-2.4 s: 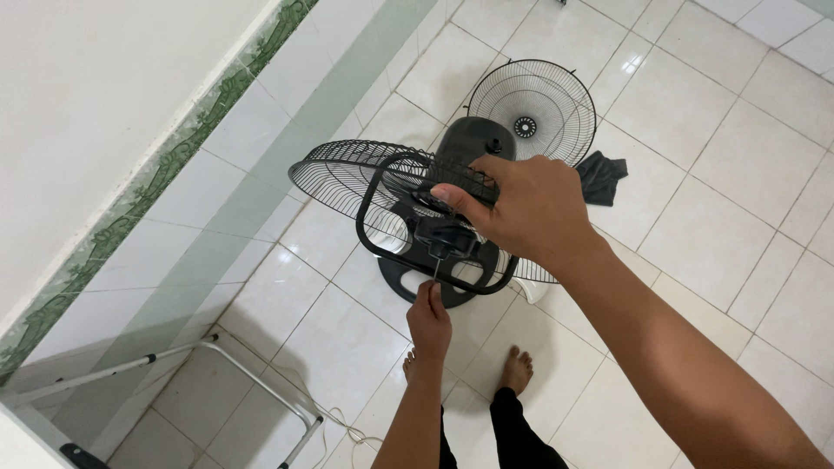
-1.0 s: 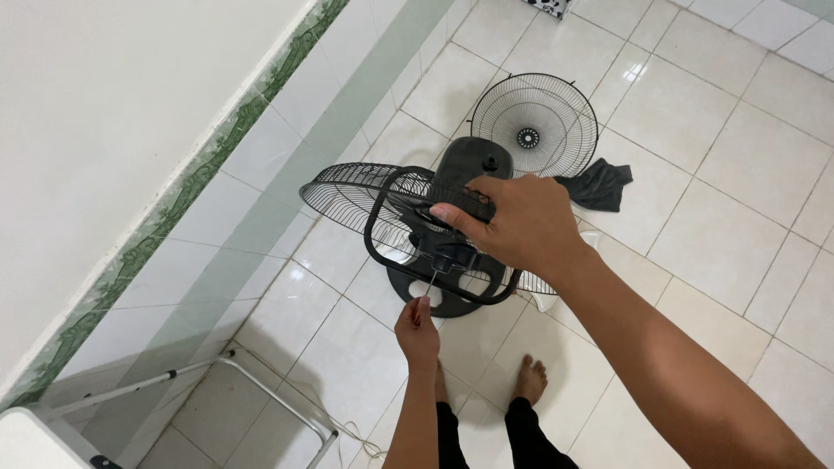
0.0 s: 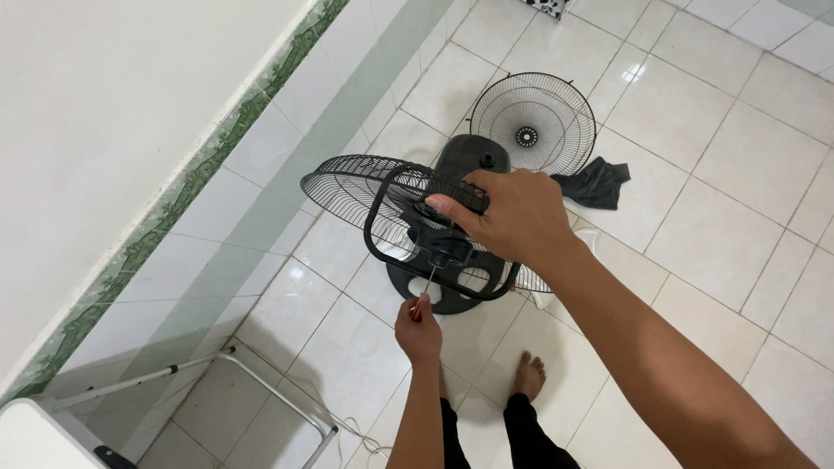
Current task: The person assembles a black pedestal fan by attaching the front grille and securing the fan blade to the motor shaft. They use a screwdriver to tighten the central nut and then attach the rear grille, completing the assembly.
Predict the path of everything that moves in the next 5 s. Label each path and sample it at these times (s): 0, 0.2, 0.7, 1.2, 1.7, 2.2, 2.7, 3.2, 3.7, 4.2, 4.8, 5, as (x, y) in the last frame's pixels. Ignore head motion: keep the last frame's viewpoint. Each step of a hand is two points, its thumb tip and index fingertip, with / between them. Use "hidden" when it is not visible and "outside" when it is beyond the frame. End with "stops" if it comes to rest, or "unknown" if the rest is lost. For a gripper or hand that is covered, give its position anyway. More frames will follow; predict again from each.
orange-handled long screwdriver: (426, 289) (432, 289) (429, 293) (438, 289) (435, 289) (441, 291) (442, 290) stops
left hand: (423, 294)/(427, 306) (426, 292)/(440, 317) (429, 297)/(433, 304) (424, 295)/(441, 313) (429, 292)/(443, 307) (438, 291)/(440, 307) (431, 288)/(450, 311) (444, 297)/(456, 300) (437, 290)/(446, 307) stops

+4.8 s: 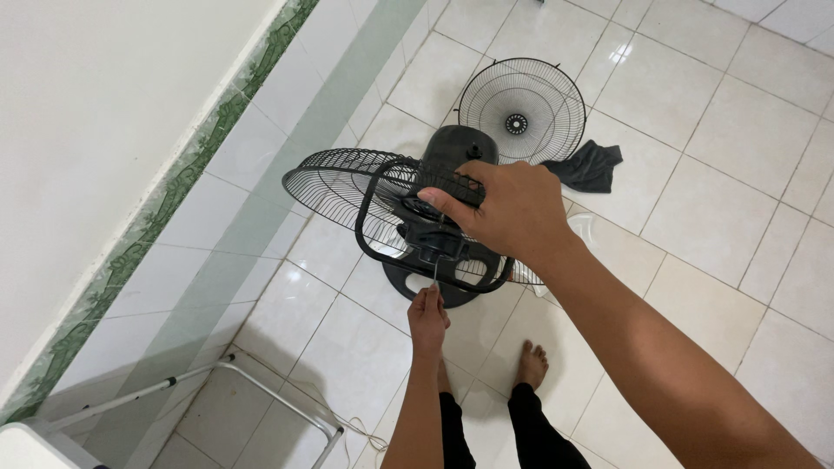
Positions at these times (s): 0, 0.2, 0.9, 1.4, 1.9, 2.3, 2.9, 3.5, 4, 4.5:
left hand: (432, 284)/(439, 303) (432, 284)/(440, 304) (430, 284)/(434, 300) (424, 281)/(429, 297) (420, 279)/(425, 293) (426, 286)/(436, 287) (420, 280)/(432, 294) (422, 284)/(433, 299) (425, 282)/(431, 297) (420, 285)/(420, 301)

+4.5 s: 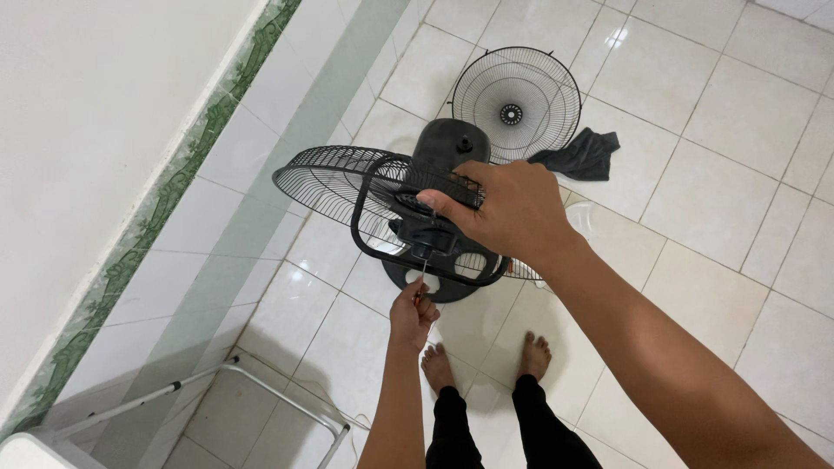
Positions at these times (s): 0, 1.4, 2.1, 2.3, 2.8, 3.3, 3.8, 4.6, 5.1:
orange-handled long screwdriver: (422, 278) (425, 281) (423, 279) (422, 279) (421, 280) (421, 280) (425, 281) (415, 277) (407, 287)
black rear fan grille: (416, 212) (419, 211) (417, 211) (418, 212) (417, 213) (418, 215) (419, 214) (427, 228) (449, 242)
left hand: (419, 280)/(420, 297) (420, 294)/(429, 302) (417, 293)/(427, 289) (416, 293)/(426, 289) (415, 294)/(426, 290) (420, 291)/(424, 288) (415, 293)/(426, 304) (411, 290)/(426, 295) (400, 313)/(415, 317)
right hand: (423, 202)/(463, 182) (427, 201)/(467, 182) (424, 195)/(462, 179) (423, 194)/(463, 179) (424, 197)/(462, 180) (424, 201)/(463, 184) (424, 199)/(464, 180) (453, 201)/(481, 196) (514, 211)/(526, 206)

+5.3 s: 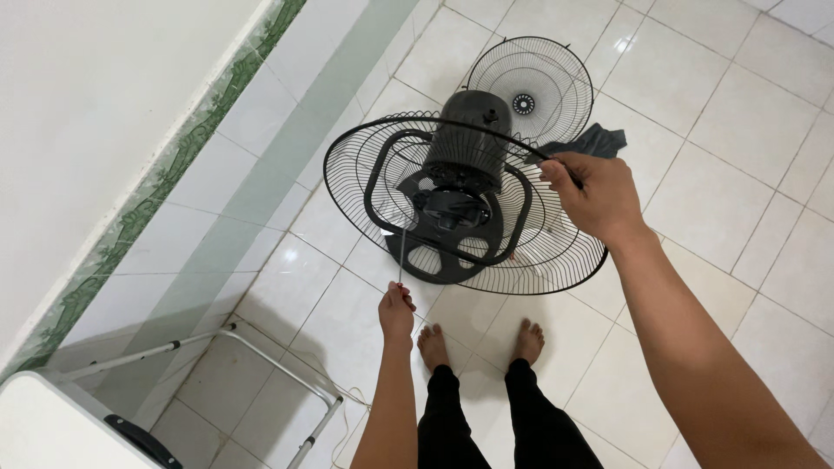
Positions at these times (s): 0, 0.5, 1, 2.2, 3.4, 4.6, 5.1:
orange-handled long screwdriver: (401, 264) (385, 286) (379, 274) (406, 220) (410, 222) (386, 231) (398, 255)
left hand: (392, 282)/(409, 295) (416, 271)/(421, 278) (412, 267)/(416, 276) (450, 208)/(433, 220) (452, 212)/(438, 229) (436, 221)/(420, 234) (448, 264)/(419, 290)
right hand: (543, 164)/(545, 166) (576, 138)/(562, 148) (530, 181)/(540, 170) (525, 167)/(544, 158) (525, 191)/(568, 148) (490, 209)/(469, 199) (481, 207)/(464, 206)

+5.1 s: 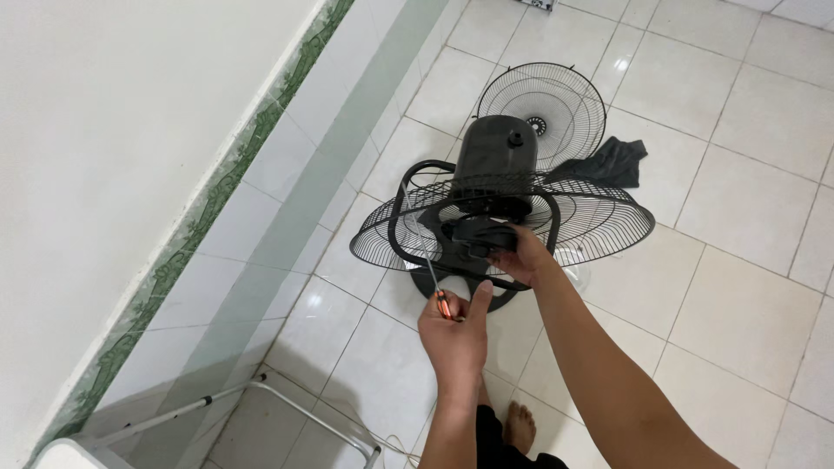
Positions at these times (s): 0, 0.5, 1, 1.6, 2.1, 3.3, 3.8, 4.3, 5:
orange-handled long screwdriver: (433, 276) (431, 177) (448, 316) (560, 171) (702, 140) (554, 151) (570, 165) (568, 160) (557, 160)
black rear fan grille: (502, 221) (475, 232) (492, 236) (481, 237) (454, 240) (458, 218) (472, 230) (491, 235) (499, 237)
left hand: (487, 279)/(460, 311) (426, 223)/(443, 246) (440, 367)/(456, 388) (529, 252)/(465, 227) (544, 241)/(485, 207) (457, 180)/(434, 203) (462, 188)/(431, 218) (462, 190)/(440, 213) (463, 191)/(439, 218)
right hand: (506, 221)/(489, 223) (501, 225)/(490, 229) (517, 226)/(485, 233) (496, 224)/(487, 226) (472, 242)/(482, 231) (521, 251)/(526, 248) (521, 256)/(524, 247) (533, 256)/(534, 235) (514, 250)/(504, 234)

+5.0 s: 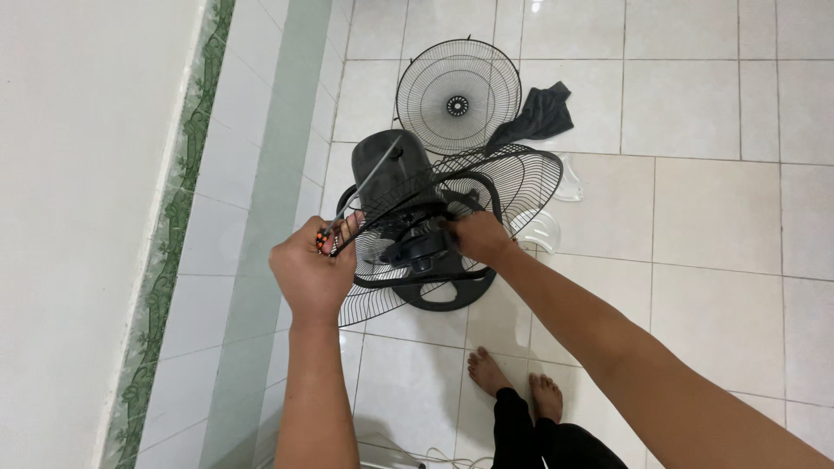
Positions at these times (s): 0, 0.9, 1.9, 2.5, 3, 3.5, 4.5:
orange-handled long screwdriver: (357, 193) (381, 218) (509, 274) (506, 264) (515, 271) (515, 271) hidden
black rear fan grille: (437, 228) (407, 221) (349, 163) (349, 163) (349, 163) (349, 163) (457, 191)
small metal screw: hidden (517, 280) (521, 267) (518, 249) (517, 242) hidden hidden
left hand: (353, 214)/(338, 249) (364, 235)/(329, 241) (506, 290)/(506, 294) (510, 277)/(504, 280) (498, 275)/(489, 277) (451, 250)/(446, 254) (421, 192)/(393, 205)
right hand: (453, 236)/(439, 224) (518, 278)/(525, 275) (522, 268)/(527, 268) (518, 252)/(522, 247) (530, 233)/(534, 238) (504, 247)/(513, 247) (464, 182)/(456, 190)

